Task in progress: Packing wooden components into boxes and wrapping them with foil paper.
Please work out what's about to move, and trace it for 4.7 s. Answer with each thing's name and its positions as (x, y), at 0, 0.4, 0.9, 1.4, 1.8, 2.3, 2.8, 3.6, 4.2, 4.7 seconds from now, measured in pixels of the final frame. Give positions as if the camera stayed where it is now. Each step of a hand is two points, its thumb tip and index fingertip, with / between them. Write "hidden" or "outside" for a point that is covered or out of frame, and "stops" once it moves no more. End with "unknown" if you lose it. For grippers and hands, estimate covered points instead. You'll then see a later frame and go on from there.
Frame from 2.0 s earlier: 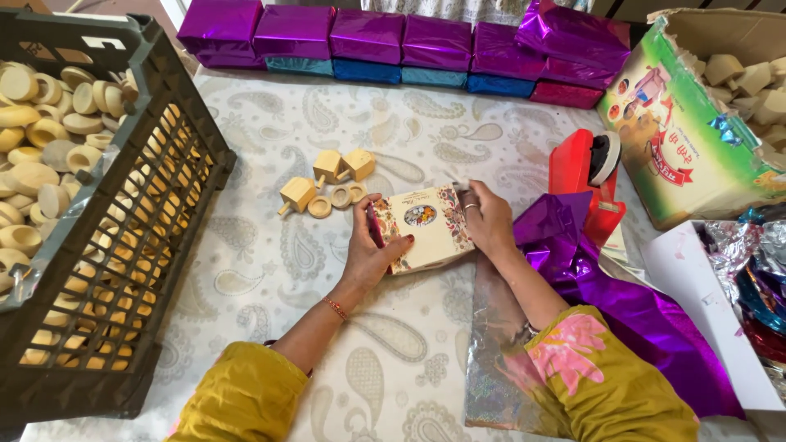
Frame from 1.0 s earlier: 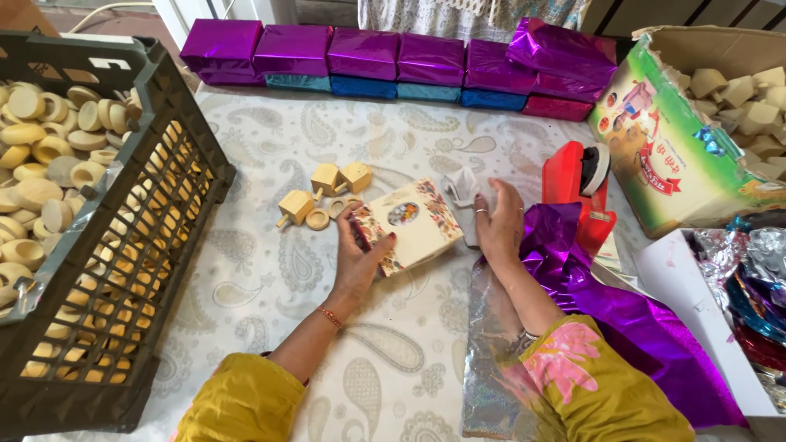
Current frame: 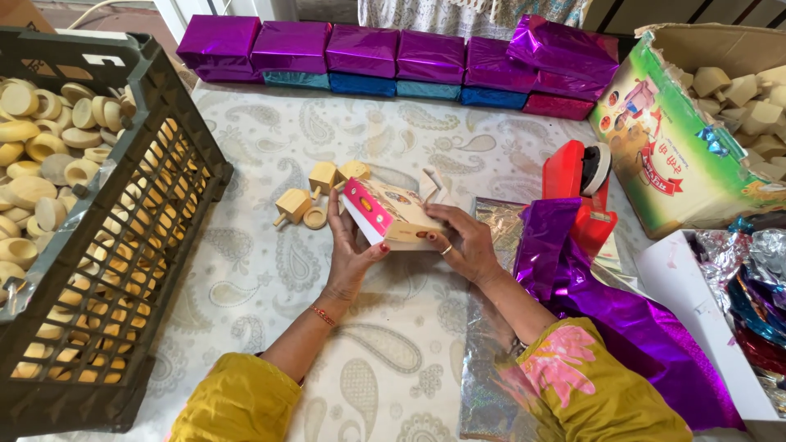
floral printed box lid: (393, 212) (392, 210) (399, 208) (401, 208) (454, 160) (453, 171) (483, 162) stops
white cardboard box base: (395, 243) (391, 242) (394, 236) (400, 248) (408, 228) (393, 227) (427, 242) stops
round wooden ring: (314, 217) (314, 217) (314, 217) (314, 217) (314, 217) (314, 217) (314, 217) (356, 208) (442, 228) (440, 229)
left hand: (387, 243)/(335, 187) (380, 236)/(336, 186) (384, 240)/(343, 186) (371, 224)/(349, 192) (378, 238)/(360, 195) (360, 226)/(346, 202) (366, 228)/(360, 210) (366, 223)/(349, 203) (439, 242)/(437, 220) (360, 223)/(350, 198)
right hand: (427, 234)/(430, 209) (415, 253)/(424, 211) (426, 235)/(435, 200) (424, 237)/(437, 202) (477, 195)/(476, 187) (474, 203)/(479, 196) (489, 197)/(496, 190) (486, 196)/(490, 191) stops

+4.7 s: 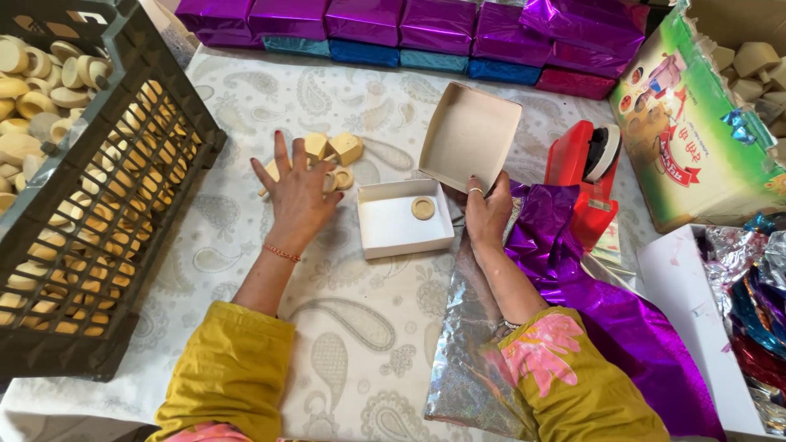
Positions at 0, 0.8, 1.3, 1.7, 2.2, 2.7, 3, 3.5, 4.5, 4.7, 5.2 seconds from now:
round wooden ring: (328, 183) (374, 184) (401, 213) stops
round wooden ring: (343, 178) (343, 178) (343, 178) (343, 178) (342, 178) (341, 177) (380, 183) (377, 214) stops
wooden spinning top: (270, 173) (270, 173) (270, 173) (270, 173) (270, 173) (270, 173) (270, 173) (270, 173) (281, 170) (287, 169) (377, 198)
left hand: (342, 197)/(334, 170) (376, 198)/(364, 175) (398, 229)/(391, 206) (400, 221)/(394, 198) (348, 190)/(337, 169) (348, 189)/(333, 171) (382, 199)/(368, 175) (378, 234)/(373, 210) (290, 182)/(271, 152) (296, 177)/(282, 143) (385, 198)/(377, 181)

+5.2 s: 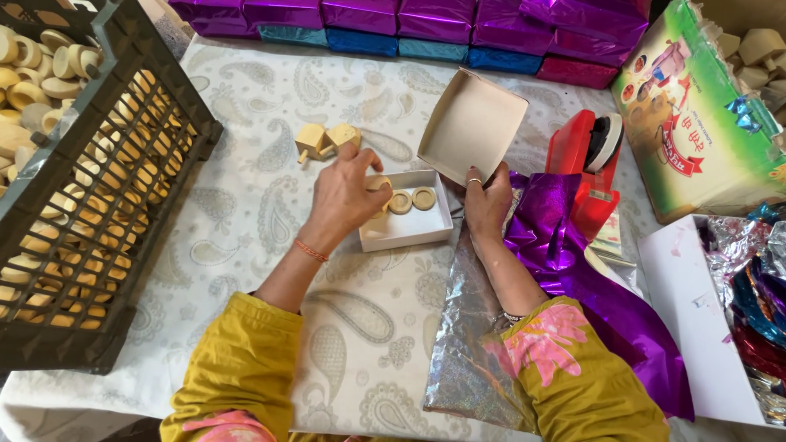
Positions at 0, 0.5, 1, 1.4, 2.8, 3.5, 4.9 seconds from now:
wooden spinning top: (311, 138) (311, 138) (311, 138) (311, 138) (310, 134) (296, 154) (402, 198)
left hand: (384, 188)/(376, 171) (387, 189)/(382, 186) (392, 200)/(379, 189) (403, 215)/(378, 190) (319, 143)/(310, 116) (317, 167)/(300, 142) (394, 152)/(382, 132)

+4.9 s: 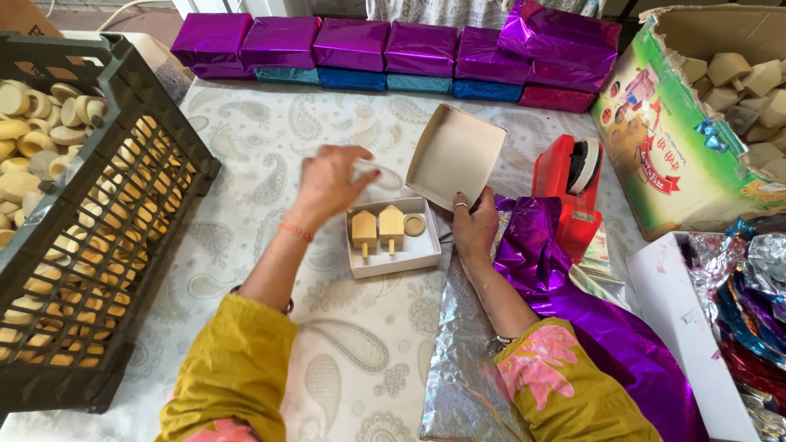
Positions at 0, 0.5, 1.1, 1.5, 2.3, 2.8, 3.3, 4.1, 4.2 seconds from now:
floral printed box lid: (456, 158) (455, 160) (462, 159) (458, 159) (458, 156) (462, 159) (454, 161) (375, 223) (375, 224)
white cardboard box base: (392, 237) (392, 237) (392, 237) (392, 237) (392, 237) (391, 239) (385, 235) (367, 265) (364, 267)
wooden spinning top: hidden (342, 171) (422, 193) (428, 209) (417, 217) (412, 221) (412, 221) hidden hidden
left hand: (382, 182)/(370, 164) (344, 178)/(343, 157) (426, 199)/(428, 184) (434, 216)/(428, 201) (428, 212)/(415, 199) (383, 255)/(363, 197) (385, 266)/(352, 191) (339, 220)/(335, 187) (339, 221)/(334, 188)
right hand: (460, 194)/(467, 186) (460, 195)/(469, 187) (463, 196)/(468, 188) (462, 196)/(468, 189) (462, 195)/(470, 186) (463, 193)/(472, 185) (467, 193)/(476, 187) (383, 256)/(382, 223) (377, 262)/(380, 227)

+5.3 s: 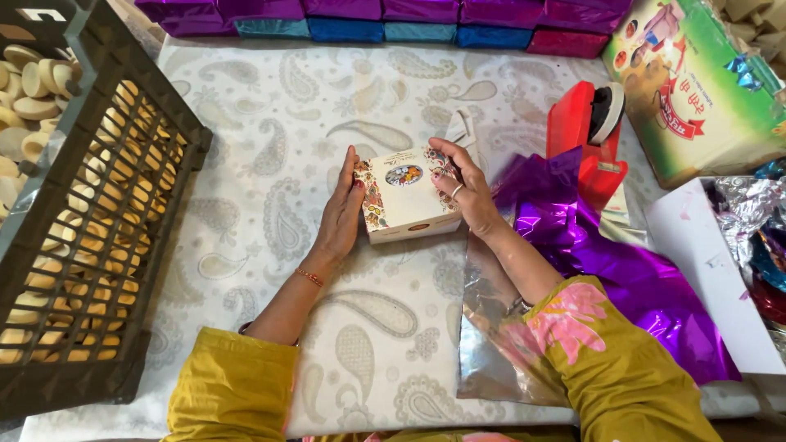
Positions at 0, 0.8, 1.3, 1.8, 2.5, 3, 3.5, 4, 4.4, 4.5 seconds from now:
floral printed box lid: (407, 190) (407, 197) (412, 206) (415, 210) (417, 212) (418, 215) (420, 219) (420, 215) (413, 206) (401, 198)
white cardboard box base: (414, 233) (414, 237) (427, 244) (429, 249) (431, 251) (432, 253) (431, 255) (444, 244) (437, 235) (427, 224)
left hand: (361, 185)/(350, 146) (366, 188)/(353, 155) (362, 184)/(367, 177) (361, 181)/(365, 198) (370, 189)/(375, 193) (374, 192)/(378, 188) (377, 197)/(379, 186) (422, 260)/(423, 205) (412, 250)/(408, 194) (403, 240)/(395, 184)
right hand: (435, 179)/(430, 143) (427, 186)/(424, 161) (435, 176)/(431, 149) (440, 169)/(430, 155) (441, 168)/(432, 157) (440, 171)/(434, 158) (441, 172)/(437, 168) (442, 170)/(438, 169) stops

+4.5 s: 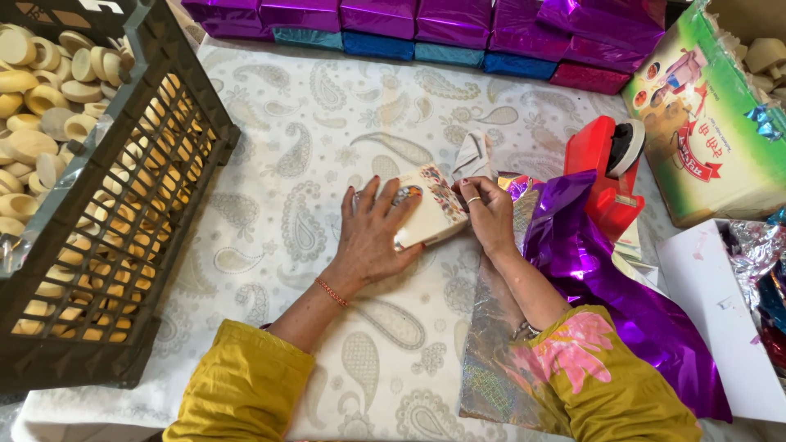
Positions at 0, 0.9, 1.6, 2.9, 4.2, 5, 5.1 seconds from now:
floral printed box lid: (418, 209) (364, 172) (358, 172) stops
white cardboard box base: (442, 237) (333, 199) (374, 212) stops
purple foil sheet: (619, 289) (619, 289) (619, 289) (576, 315) (576, 311) (548, 317) (549, 314)
left hand: (418, 251)/(415, 195) (409, 226)/(413, 213) (419, 239)/(423, 224) (418, 239)/(424, 212) (421, 249)/(427, 222) stops
right hand: (464, 182)/(457, 185) (401, 274)/(396, 260) (403, 271)/(399, 255) (553, 330)/(568, 318) (636, 311)/(648, 308) (511, 303)/(516, 297) (516, 304)/(520, 300)

